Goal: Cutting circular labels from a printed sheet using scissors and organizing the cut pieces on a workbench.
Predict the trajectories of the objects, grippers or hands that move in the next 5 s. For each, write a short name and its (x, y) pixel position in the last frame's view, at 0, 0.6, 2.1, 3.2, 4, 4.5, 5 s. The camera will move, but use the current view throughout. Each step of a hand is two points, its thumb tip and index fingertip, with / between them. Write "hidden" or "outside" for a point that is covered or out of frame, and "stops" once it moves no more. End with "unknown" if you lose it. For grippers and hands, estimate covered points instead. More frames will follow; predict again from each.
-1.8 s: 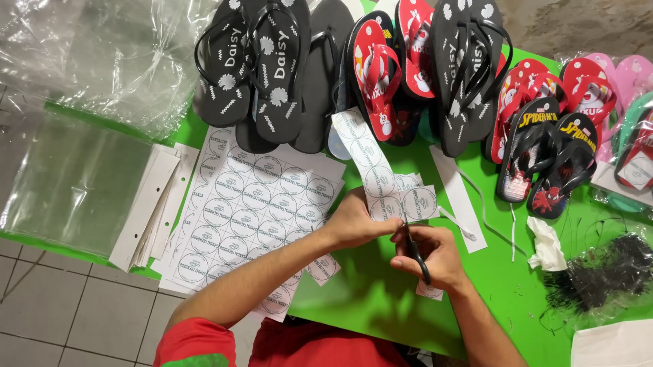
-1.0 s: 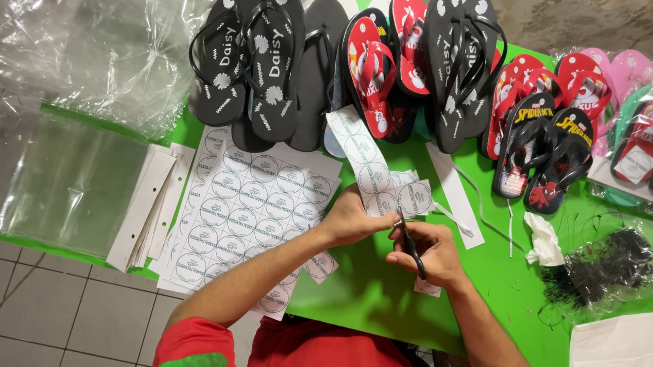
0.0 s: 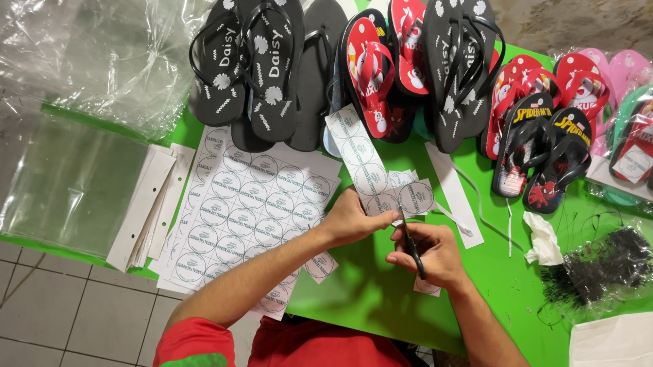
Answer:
strip of printed round labels: (364, 163) (364, 167) (368, 173) (370, 175) stops
left hand: (389, 218)/(387, 216) (393, 210)/(392, 200) (397, 216)/(395, 208) stops
right hand: (386, 259)/(393, 241) (388, 264)/(393, 244) (390, 264)/(398, 212) (390, 263)/(402, 209) (383, 258)/(399, 250) stops

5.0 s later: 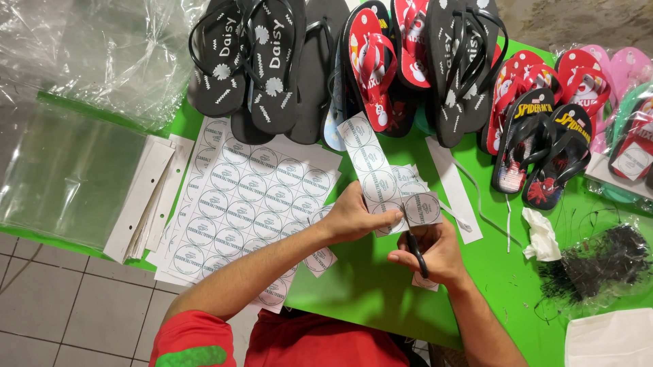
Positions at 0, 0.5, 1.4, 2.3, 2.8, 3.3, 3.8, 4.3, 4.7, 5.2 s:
black-handled scissors: (412, 241) (412, 241) (412, 240) (413, 239) (421, 230) (418, 232) (448, 216) (479, 212) (476, 213) (472, 213)
strip of printed round labels: (372, 172) (373, 173) (374, 174) (374, 175) (370, 171) (370, 172) (398, 200) (426, 234) (425, 217) (422, 206)
single square paper label: hidden hidden hidden (421, 215) (434, 206) (416, 185) stops
left hand: (401, 214)/(399, 203) (401, 216)/(399, 206) (401, 218)/(400, 208) (402, 218)/(400, 208) (398, 207)/(396, 199) (396, 207)/(398, 200) (390, 243)/(404, 238) (374, 239)/(418, 245) (375, 241)/(422, 202) (388, 253)/(416, 178)
right hand: (381, 250)/(397, 244) (384, 250)/(403, 237) (385, 251)/(406, 233) (388, 250)/(408, 227) (403, 244)/(407, 203) (400, 251)/(415, 190) (425, 219)/(461, 177) (460, 204)/(490, 178) (455, 202)/(489, 183) (453, 202)/(480, 187)

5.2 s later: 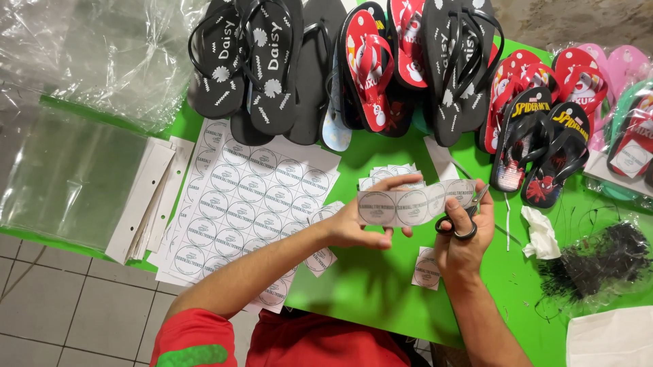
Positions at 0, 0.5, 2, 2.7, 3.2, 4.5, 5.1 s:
black-handled scissors: (470, 211) (452, 213) (405, 240) stops
strip of printed round labels: (420, 204) (401, 211) (366, 197) stops
left hand: (387, 250)/(414, 177) (409, 244)/(408, 208) (408, 198)/(405, 196) (404, 200)/(408, 198) (404, 200)/(409, 198) (405, 203)/(407, 187) (408, 203)/(414, 190)
right hand: (451, 200)/(478, 185) (426, 207)/(456, 184) (382, 257)/(394, 213) stops

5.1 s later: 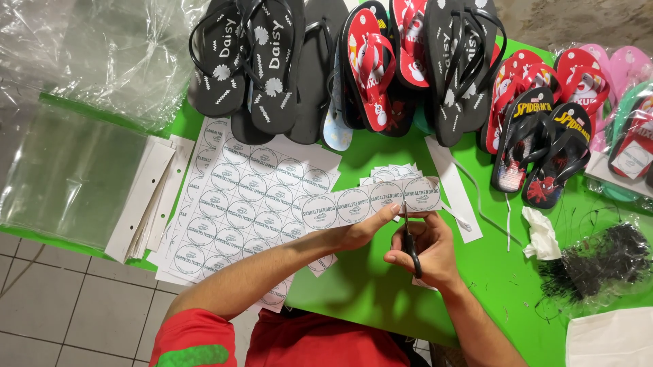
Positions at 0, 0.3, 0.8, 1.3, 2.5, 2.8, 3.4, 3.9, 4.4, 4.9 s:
left hand: (411, 204)/(417, 191) (409, 207)/(415, 197) (410, 209)/(416, 200) (412, 207)/(418, 199) (411, 209)/(418, 197) (411, 210)/(418, 197) (412, 213)/(418, 203) (411, 213)/(418, 204) (410, 214)/(418, 203) (412, 215)/(420, 208)
right hand: (385, 257)/(400, 213) (386, 257)/(402, 202) (386, 255)/(406, 197) (385, 255)/(407, 196) (385, 253)/(405, 195) (386, 253)/(406, 195) (387, 251)/(407, 197) (385, 250)/(408, 196) (386, 250)/(408, 195) (383, 245)/(398, 233)

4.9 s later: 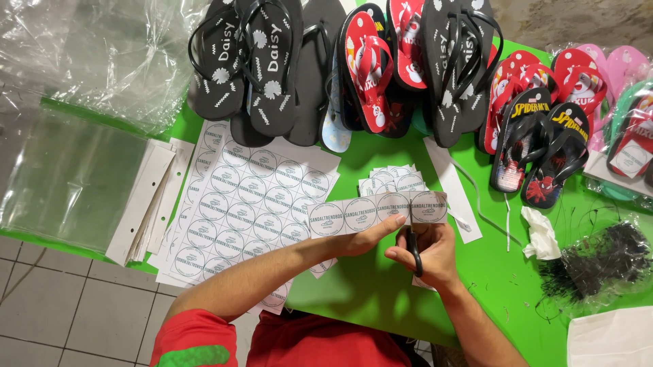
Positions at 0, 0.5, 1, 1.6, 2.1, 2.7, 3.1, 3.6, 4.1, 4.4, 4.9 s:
strip of printed round labels: (377, 211) (377, 211) (377, 213) (378, 215) (379, 215) (379, 215) (379, 216) (380, 214) (363, 214) (352, 209) (345, 204)
single square paper label: hidden hidden hidden hidden hidden hidden hidden hidden (429, 215) (422, 203) (413, 186)
left hand: (410, 215)/(418, 208) (412, 216)/(418, 215) (413, 216)/(419, 219) (414, 219)/(416, 233) (413, 221)/(414, 240) (414, 220)/(413, 236) (414, 220)/(412, 241) (409, 223)/(408, 241) (407, 223)/(409, 237) (408, 200)/(407, 199) (395, 198)/(395, 190)
right hand: (382, 246)/(397, 234) (383, 248)/(402, 233) (380, 247)/(398, 243) (383, 245)/(401, 242) (381, 245)/(400, 243) (382, 245)/(401, 243) (383, 247)/(401, 244) (382, 242)/(399, 241) (383, 240)/(407, 230) (398, 237)/(402, 243) (405, 263)/(386, 247)

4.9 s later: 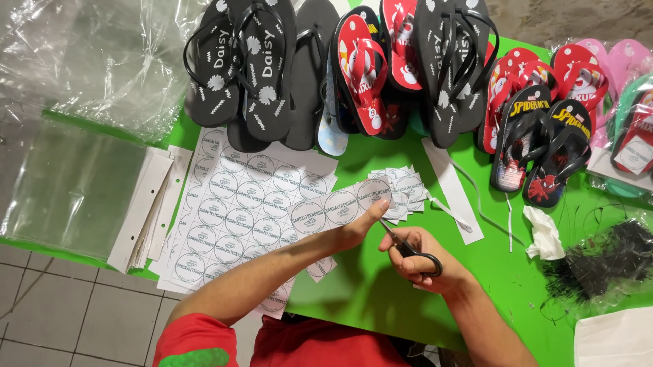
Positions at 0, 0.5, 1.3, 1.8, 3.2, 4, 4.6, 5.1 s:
black-handled scissors: (404, 248) (435, 223) (459, 214) (421, 243) (402, 243) stops
strip of printed round labels: (341, 207) (365, 219) (383, 197) (373, 190) (382, 199) stops
left hand: (391, 200)/(391, 192) (407, 225)/(408, 223) (403, 204)/(401, 194) (387, 209)/(388, 204) (408, 210)/(414, 203) stops
right hand: (402, 266)/(383, 250) (405, 228)/(423, 210) (434, 212)/(453, 199) (392, 254)/(405, 203) (378, 259)/(399, 216) (378, 256)/(398, 216) (382, 256)/(401, 226) (382, 257)/(400, 216)

